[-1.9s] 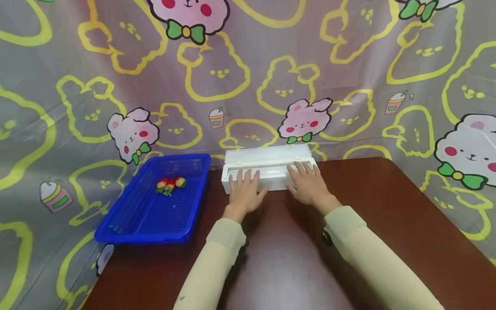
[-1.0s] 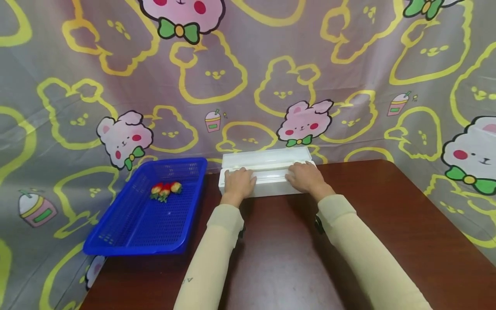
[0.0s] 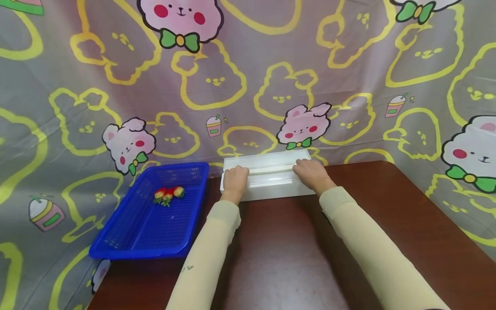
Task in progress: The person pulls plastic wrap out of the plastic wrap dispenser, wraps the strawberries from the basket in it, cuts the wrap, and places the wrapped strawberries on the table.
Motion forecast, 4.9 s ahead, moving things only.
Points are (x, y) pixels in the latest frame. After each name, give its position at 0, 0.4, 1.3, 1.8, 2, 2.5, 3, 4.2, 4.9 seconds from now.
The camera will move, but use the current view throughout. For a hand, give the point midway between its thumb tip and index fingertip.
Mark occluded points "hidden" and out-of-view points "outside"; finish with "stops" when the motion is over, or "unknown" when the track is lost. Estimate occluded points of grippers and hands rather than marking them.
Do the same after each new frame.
clear plastic wrap sheet: (270, 177) (270, 177) (271, 178) (272, 178) (272, 179) (273, 180) (273, 182) (273, 192) (274, 201)
left hand: (243, 176) (239, 177) (235, 179) (234, 181) (234, 182) (232, 186) (231, 191) (228, 208) (230, 221)
right hand: (302, 173) (304, 173) (308, 173) (311, 176) (312, 177) (316, 181) (319, 186) (328, 202) (337, 216)

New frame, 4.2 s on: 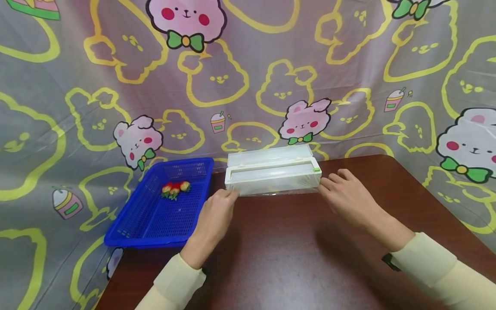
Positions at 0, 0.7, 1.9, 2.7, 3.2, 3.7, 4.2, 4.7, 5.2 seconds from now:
clear plastic wrap sheet: (274, 183) (275, 192) (277, 211) (278, 215) stops
left hand: (232, 199) (234, 210) (236, 246) (246, 254) (247, 254) (246, 256) (246, 257) (256, 233) (264, 219)
right hand: (328, 192) (336, 205) (335, 235) (325, 246) (327, 247) (329, 251) (333, 252) (306, 223) (294, 215)

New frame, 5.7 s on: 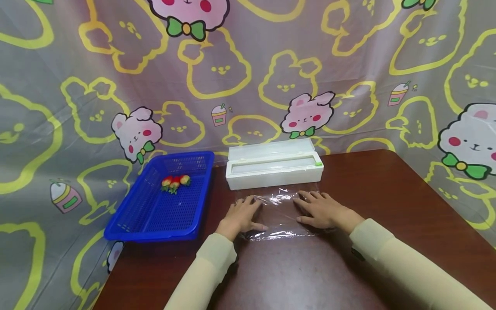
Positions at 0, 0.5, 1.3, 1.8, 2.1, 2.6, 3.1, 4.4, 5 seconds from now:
red strawberry: (175, 182) (175, 182) (175, 182) (175, 182) (175, 182) (178, 180) (180, 178) (199, 162) (242, 177)
left hand: (265, 215) (264, 214) (267, 205) (209, 153) (185, 157) (174, 185) (177, 189) (201, 164) (242, 180)

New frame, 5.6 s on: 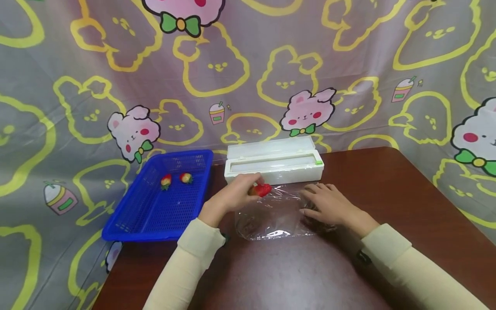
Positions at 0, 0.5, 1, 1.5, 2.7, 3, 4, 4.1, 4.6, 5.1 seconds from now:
red strawberry: (261, 190) (277, 201) (281, 203) stops
left hand: (263, 192) (277, 203) (280, 204) (280, 206) (244, 233) (241, 236) (241, 232) (241, 232) (243, 236) (241, 232)
right hand: (299, 202) (284, 204) (287, 208) (287, 210) (332, 230) (333, 227) stops

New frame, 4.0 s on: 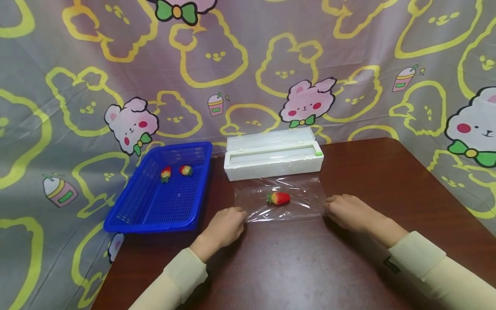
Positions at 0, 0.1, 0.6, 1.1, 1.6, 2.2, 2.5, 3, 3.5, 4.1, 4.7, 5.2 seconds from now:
left hand: (241, 224) (241, 224) (243, 228) (241, 224) (240, 218) (238, 203) (238, 199) (238, 195) (240, 194) (237, 199) (237, 202) (242, 195)
right hand: (331, 216) (331, 216) (332, 216) (331, 216) (332, 212) (328, 198) (327, 193) (324, 190) (322, 190) stops

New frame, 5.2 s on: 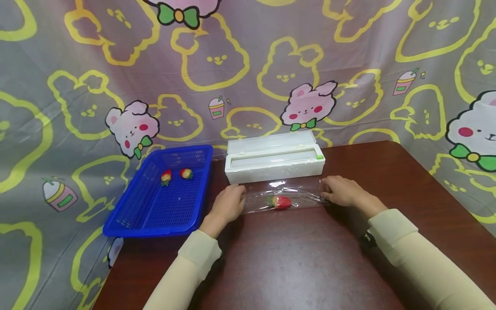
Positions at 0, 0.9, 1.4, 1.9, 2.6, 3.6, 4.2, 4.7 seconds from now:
left hand: (243, 199) (271, 201) (272, 204) (270, 204) (260, 210) (242, 215) (253, 211) (247, 211)
right hand: (322, 195) (289, 204) (287, 205) (292, 205) (294, 207) (320, 207) stops

